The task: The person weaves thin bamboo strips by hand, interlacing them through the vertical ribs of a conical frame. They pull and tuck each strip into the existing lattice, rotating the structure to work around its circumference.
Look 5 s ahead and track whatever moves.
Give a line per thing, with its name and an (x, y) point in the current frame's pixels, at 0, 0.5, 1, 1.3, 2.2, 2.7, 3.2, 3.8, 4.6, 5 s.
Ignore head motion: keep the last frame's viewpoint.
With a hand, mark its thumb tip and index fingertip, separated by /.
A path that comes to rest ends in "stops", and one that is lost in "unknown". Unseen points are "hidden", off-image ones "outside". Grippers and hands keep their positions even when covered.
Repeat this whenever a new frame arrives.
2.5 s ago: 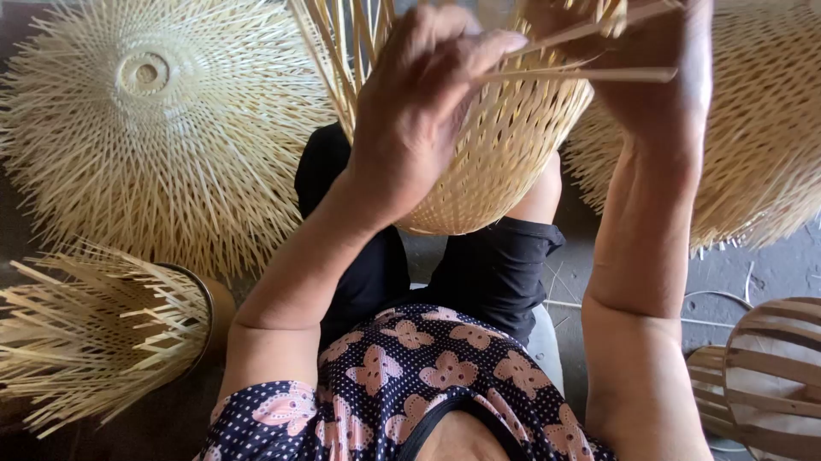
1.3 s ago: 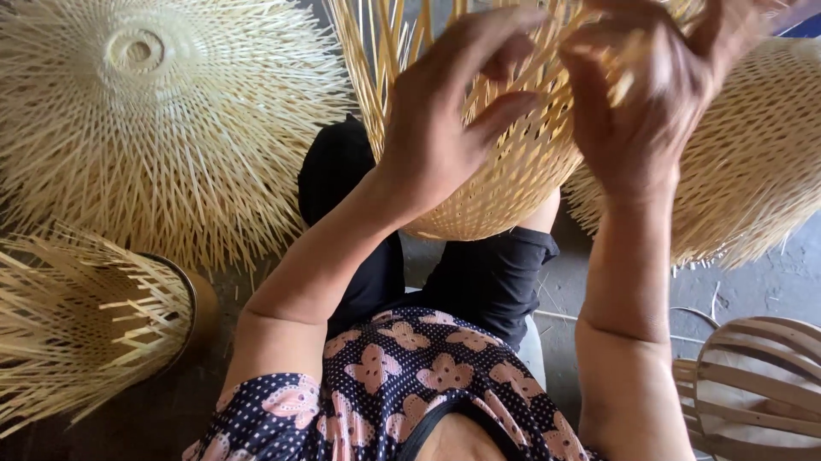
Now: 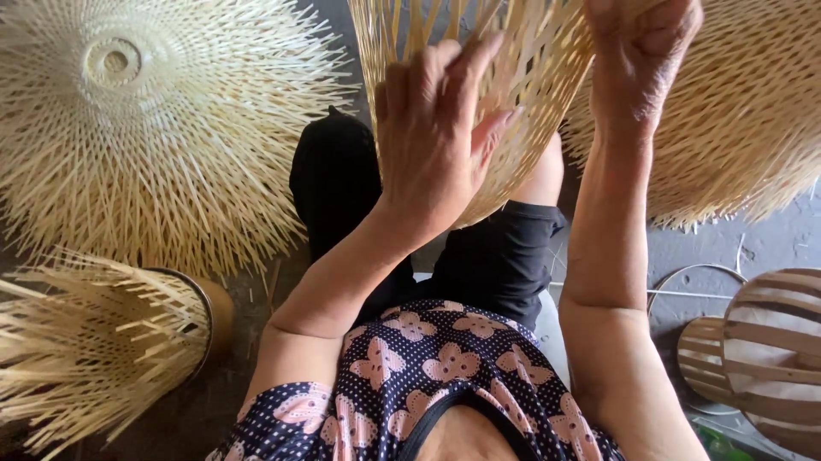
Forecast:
partly woven conical bamboo basket: (494, 102) (497, 110) (499, 106) (494, 104) (468, 127) (454, 128) (450, 135) (452, 136) (449, 137) (479, 142)
left hand: (510, 111)/(489, 42) (518, 122)/(496, 71) (520, 127)/(499, 72) (520, 123)/(503, 73) (409, 78)/(378, 62) (424, 79)/(404, 63) (431, 86)/(402, 54) (437, 95)/(380, 22) (452, 106)/(420, 40) (518, 100)/(515, 97)
right hand: (598, 0)/(627, 18) (592, 7)/(627, 17) (574, 19)/outside (601, 14)/outside outside (477, 133)/(502, 89) (461, 103)/(511, 96) (452, 98)/(505, 90) (468, 85)/(499, 79) (547, 77)/(566, 51)

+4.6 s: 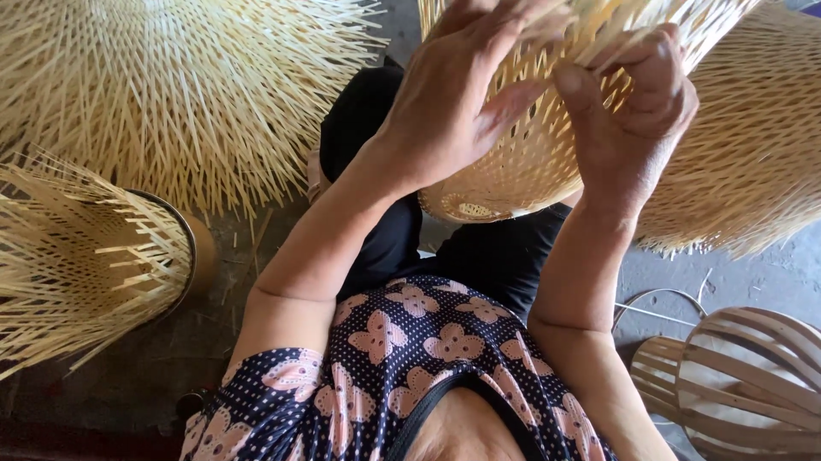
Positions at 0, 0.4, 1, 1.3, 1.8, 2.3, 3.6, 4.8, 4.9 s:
partly woven conical bamboo basket: (523, 122) (543, 134) (524, 128) (505, 128) (604, 160) (542, 117) (536, 122) (540, 128) (544, 130)
left hand: (534, 89)/(542, 4) (603, 99)/(609, 95) (560, 86)/(580, 72) (537, 79)/(544, 60) (677, 108)/(725, 77) (566, 78)/(573, 25) (553, 93)/(561, 89) (560, 98)/(562, 70) (564, 98)/(560, 76)
right hand: (560, 70)/(591, 71) (632, 82)/(665, 59) (599, 90)/(633, 79) (557, 80)/(588, 67) (711, 128)/(734, 128) (586, 89)/(631, 74) (587, 80)/(621, 75) (569, 92)/(624, 55) (582, 83)/(631, 41)

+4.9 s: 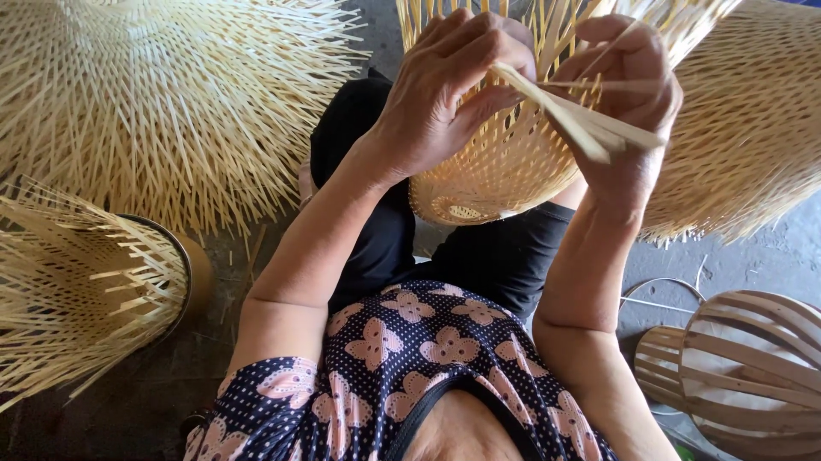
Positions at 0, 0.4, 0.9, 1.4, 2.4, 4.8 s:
partly woven conical bamboo basket: (511, 128) (463, 130) (523, 135) (527, 131) (536, 134) (546, 117)
left hand: (529, 95)/(519, 75) (419, 76)/(436, 74) (530, 84)/(544, 50) (536, 97)/(556, 43) (542, 100)/(553, 65) (542, 120)/(552, 67)
right hand: (542, 80)/(585, 36) (454, 77)/(486, 65) (535, 93)/(554, 89) (545, 105)/(573, 98) (567, 87)/(588, 68) unknown

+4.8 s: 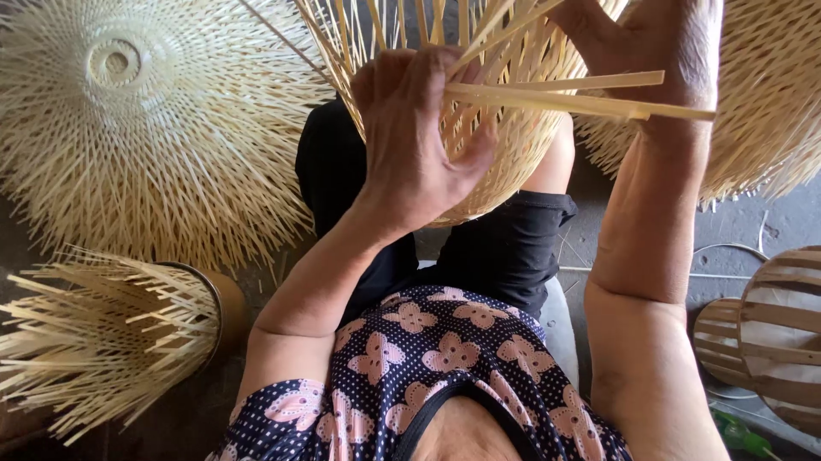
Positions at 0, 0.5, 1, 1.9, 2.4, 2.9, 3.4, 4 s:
left hand: (486, 116)/(463, 69) (486, 119)/(473, 84) (486, 118)/(477, 84) (489, 109)/(486, 105) (486, 107)/(465, 83) (476, 101)/(465, 68) (489, 61)/(465, 38) (464, 66)/(438, 11)

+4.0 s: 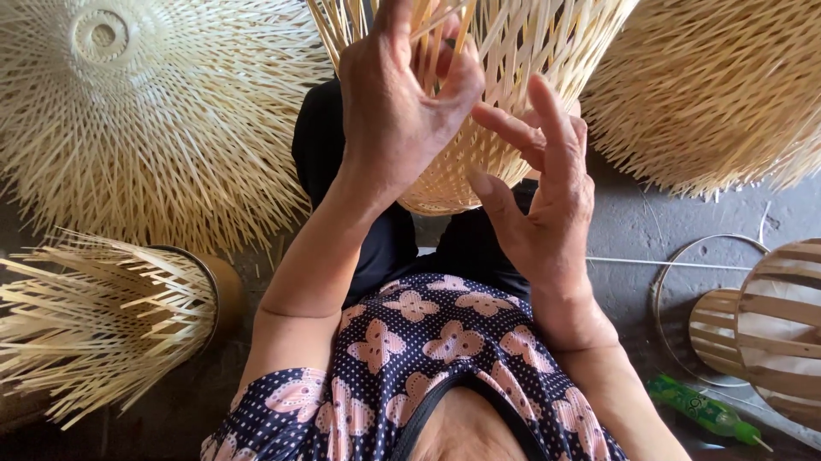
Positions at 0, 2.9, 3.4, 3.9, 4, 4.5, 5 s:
partly woven conical bamboo basket: (477, 102) (494, 102) (490, 108) (481, 102) (476, 99) (472, 104) (480, 100)
left hand: (472, 42)/outside (499, 84)/(457, 39) (486, 104)/(476, 78) (489, 94)/(475, 95) (492, 94)/(477, 96) (493, 103)/(477, 95) (485, 92)/(476, 70)

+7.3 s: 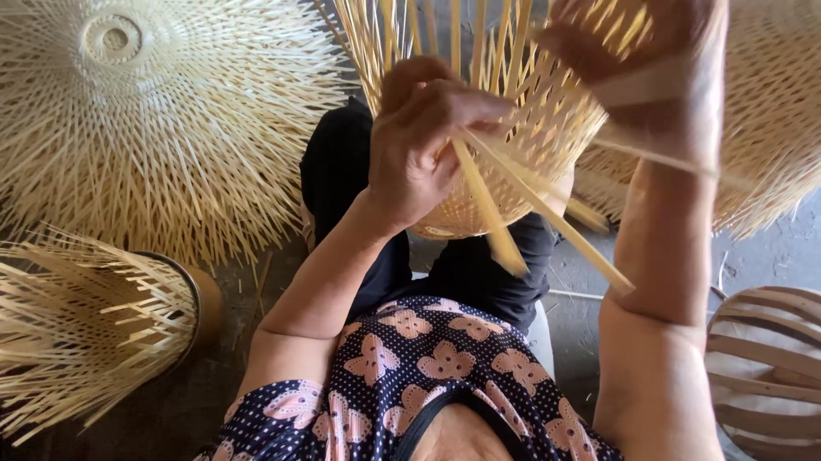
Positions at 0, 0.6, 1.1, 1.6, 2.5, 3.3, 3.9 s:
partly woven conical bamboo basket: (494, 128) (490, 127) (494, 128) (515, 116) (511, 105) (501, 117) (497, 114)
left hand: (503, 130)/(495, 122) (513, 147)/(502, 145) (508, 126)/(489, 96) (524, 94)/(515, 83) (503, 118)/(508, 122) (519, 119)/(497, 95) (489, 112)/(500, 107)
right hand: (525, 50)/(541, 11) (494, 65)/(534, 42) (570, 33)/(614, 21) outside (557, 45)/outside (608, 15)/(634, 24) unknown

